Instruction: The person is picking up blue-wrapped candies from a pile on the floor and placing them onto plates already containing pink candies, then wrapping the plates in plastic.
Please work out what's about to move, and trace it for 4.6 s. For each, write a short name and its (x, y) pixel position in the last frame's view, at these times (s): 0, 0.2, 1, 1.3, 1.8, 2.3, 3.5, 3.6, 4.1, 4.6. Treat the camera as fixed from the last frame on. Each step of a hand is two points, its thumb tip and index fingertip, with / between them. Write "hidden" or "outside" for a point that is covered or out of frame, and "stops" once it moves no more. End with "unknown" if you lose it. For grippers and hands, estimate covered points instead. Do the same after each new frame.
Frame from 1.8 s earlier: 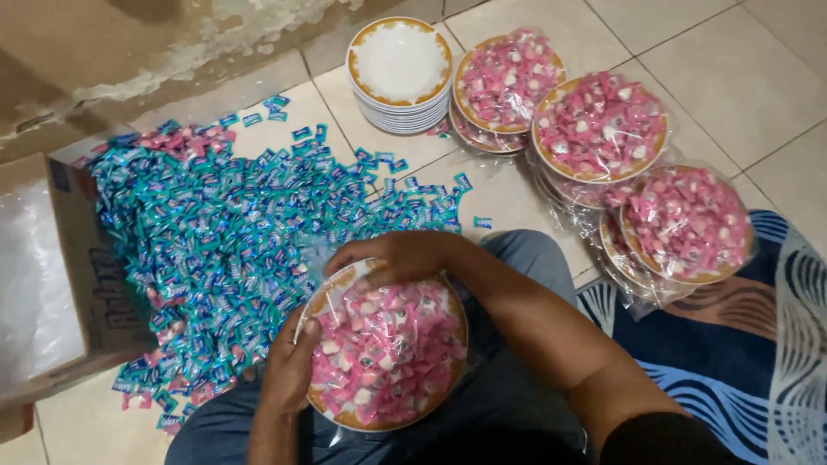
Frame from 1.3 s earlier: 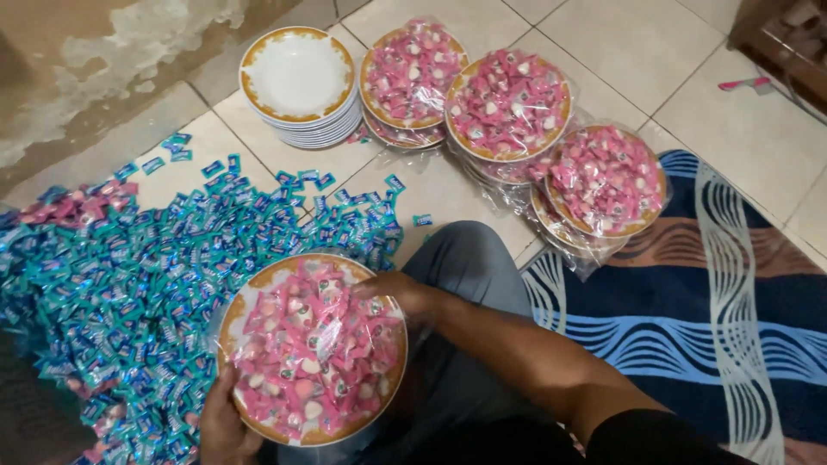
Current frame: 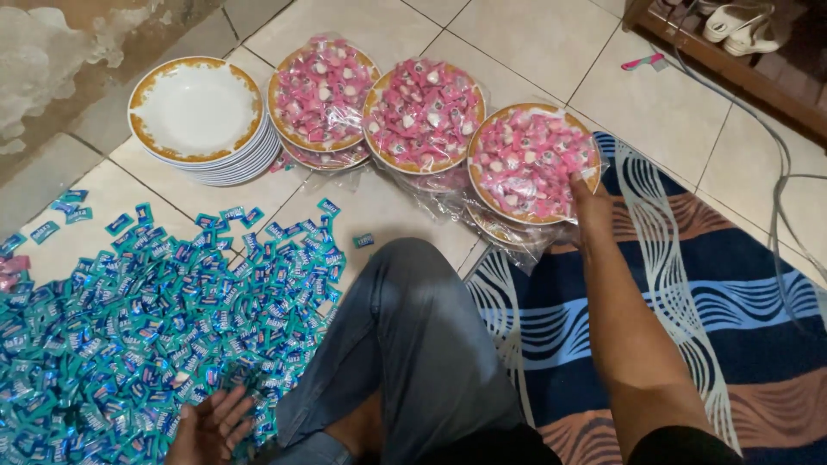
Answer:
plastic-wrapped plate of pink candies: (532, 163) (533, 159) (517, 170) stops
white plate with gold rim: (196, 110) (196, 110) (196, 110) (196, 110) (193, 112) (197, 117) (230, 359) (230, 357) (183, 391) (183, 391)
left hand: (184, 399)/(225, 390) (188, 401)/(226, 394) (193, 402)/(229, 393) (184, 404)/(218, 392) (149, 413)/(165, 418) (153, 402)/(162, 405) outside outside outside outside
right hand: (575, 173)/(577, 167) (580, 172)/(593, 167) (487, 165)/(514, 128) (442, 139)/(450, 121) (232, 153)/(215, 137) (220, 154)/(220, 150) (282, 393)/(252, 390) (280, 389)/(251, 389) (146, 407)/(140, 384) outside

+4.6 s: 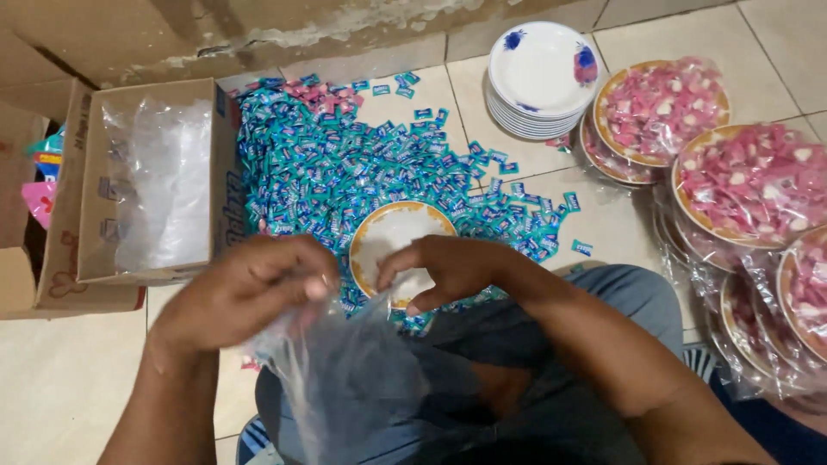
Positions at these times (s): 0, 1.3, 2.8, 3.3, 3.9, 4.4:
white plate with gold rim: (403, 251) (403, 251) (436, 316) (426, 278) (419, 262) (417, 255)
clear plastic bag: (342, 377) (342, 158) (361, 176) (357, 177) (341, 180) (336, 187)
left hand: (323, 285)/(327, 296) (362, 219)/(333, 179) (335, 201)/(332, 206) (328, 218)/(339, 211) (362, 244)/(291, 226) (369, 265)/(355, 247)
right hand: (407, 314)/(380, 292) (420, 160)/(421, 188) (477, 253)/(477, 201) (469, 243)/(457, 205) (477, 245)/(478, 207) (471, 254)/(483, 217)

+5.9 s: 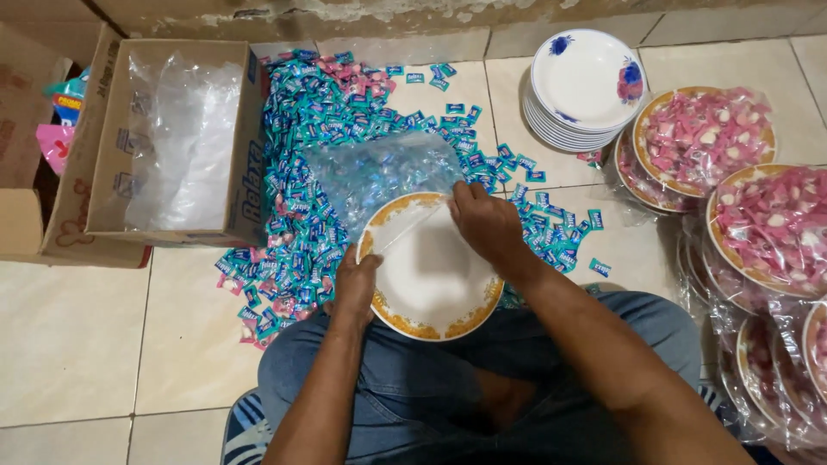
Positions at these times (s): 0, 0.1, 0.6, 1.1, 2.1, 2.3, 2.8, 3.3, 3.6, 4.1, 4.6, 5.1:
white plate with gold rim: (430, 266) (428, 267) (425, 263) (425, 258) (431, 241) (435, 245) (430, 216) (411, 195) (393, 139) (422, 198) (431, 214) (432, 216)
clear plastic bag: (385, 181) (383, 181) (397, 182) (399, 177) (423, 182) (426, 190) (419, 189) (411, 191) (388, 130) (423, 198) (435, 215) (433, 218)
left hand: (373, 257)/(349, 241) (376, 257)/(354, 240) (371, 253)/(363, 240) (364, 243)/(354, 231) (374, 244)/(371, 247) (370, 245)/(377, 252) (397, 252)/(404, 261) (330, 193)/(342, 212) (297, 116)/(304, 131) (379, 198)/(386, 193) (454, 260)/(433, 249) (400, 240)/(398, 238)
right hand: (449, 200)/(463, 201) (463, 195)/(464, 198) (465, 191)/(475, 181) (472, 209)/(462, 186) (492, 223)/(487, 219) (496, 230)/(496, 226) (479, 224)/(486, 217) (483, 159)/(471, 168) (477, 97)/(473, 82) (473, 194)/(480, 199) (476, 234)/(476, 237) (469, 230)/(467, 228)

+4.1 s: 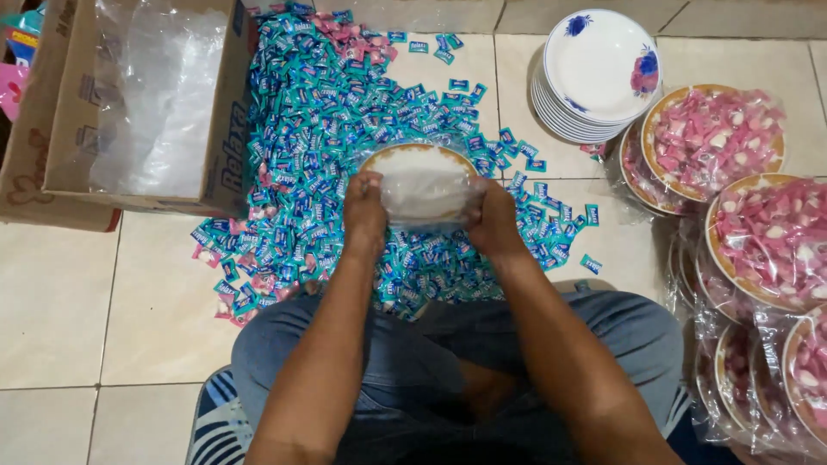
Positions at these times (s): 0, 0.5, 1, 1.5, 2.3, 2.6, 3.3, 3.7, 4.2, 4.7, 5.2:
white plate with gold rim: (417, 183) (426, 200) stops
clear plastic bag: (419, 183) (430, 202) (428, 204) (426, 205) (421, 199) (423, 202) (419, 208) stops
left hand: (372, 181)/(380, 175) (446, 251)/(425, 238) (391, 224)/(389, 222) (426, 244)/(423, 224) (412, 208)/(409, 206) (412, 215)/(409, 212) (260, 209)/(268, 198) (270, 187)/(268, 173) (277, 201)/(272, 195) (252, 237)/(252, 220) (235, 236)/(222, 241)
right hand: (472, 184)/(479, 190) (471, 225)/(470, 228) (465, 221)/(463, 218) (479, 188)/(472, 213) (421, 244)/(441, 177) (436, 238)/(433, 206) (462, 242)/(456, 237) (468, 238)/(462, 232) (467, 241)/(460, 235) (467, 241)/(459, 235) (470, 231)/(464, 226)

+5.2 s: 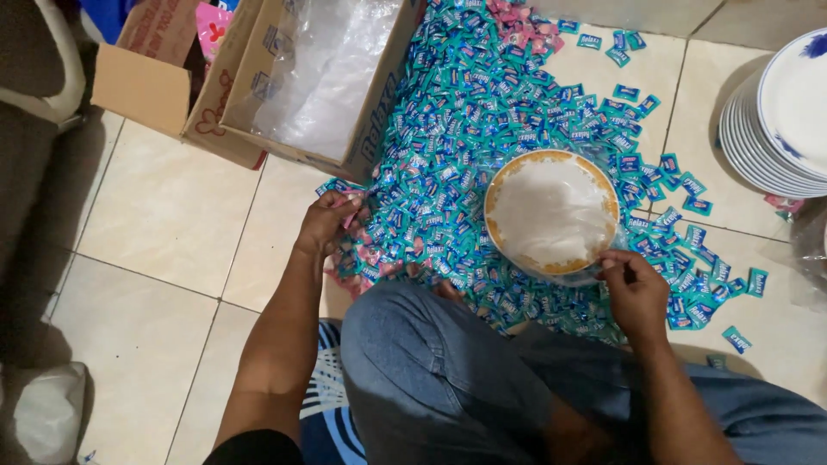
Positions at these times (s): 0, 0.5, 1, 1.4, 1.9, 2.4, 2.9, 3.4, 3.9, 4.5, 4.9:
small handful of pink candies: (350, 211) (524, 253) (575, 233) (571, 228) (571, 228) (571, 228) (571, 228) (571, 228) hidden hidden hidden
handful of pink candies: hidden hidden hidden hidden hidden (334, 235) (363, 228) (388, 198) (568, 228) stops
left hand: (362, 201)/(349, 202) (540, 265)/(544, 247) (555, 228)/(545, 207) (357, 221)/(364, 194) (314, 209)/(302, 187) (332, 227)/(334, 222) (363, 233)/(368, 228) (387, 184)/(402, 172) (595, 238)/(562, 207) (398, 173)/(411, 173) (418, 171)/(419, 164)

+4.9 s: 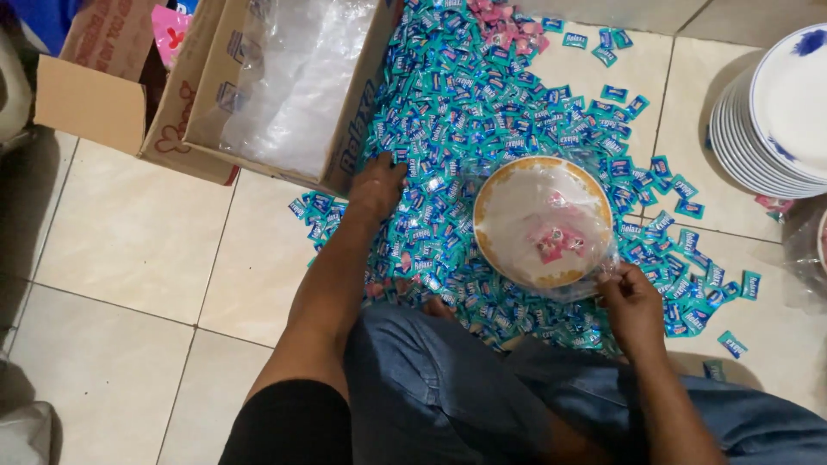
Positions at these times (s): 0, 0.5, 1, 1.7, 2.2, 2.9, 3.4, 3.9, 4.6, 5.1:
clear plastic bag: (548, 229) (547, 230) (548, 233) (547, 233) (544, 233) (542, 232) (551, 239) (584, 251) (555, 242) (552, 242)
handful of pink candies: hidden hidden hidden (394, 265) (309, 248) (299, 311) (339, 248) (573, 271) (564, 264) (563, 260)
left hand: (400, 182)/(401, 174) (347, 181)/(355, 174) (360, 221)/(369, 202) (397, 257)/(403, 247) (317, 251)/(304, 241) (314, 304)/(300, 295) (346, 258)/(338, 240) (565, 273)/(580, 247) (545, 269)/(560, 240) (556, 246)/(559, 227)
right hand: (602, 277)/(603, 267) (602, 274)/(599, 263) (604, 277)/(603, 266) (601, 289)/(600, 277) (596, 288)/(598, 280) (596, 287)/(598, 277) (602, 289)/(603, 278) (554, 277)/(588, 224) (606, 281)/(601, 257) (663, 278)/(643, 265)

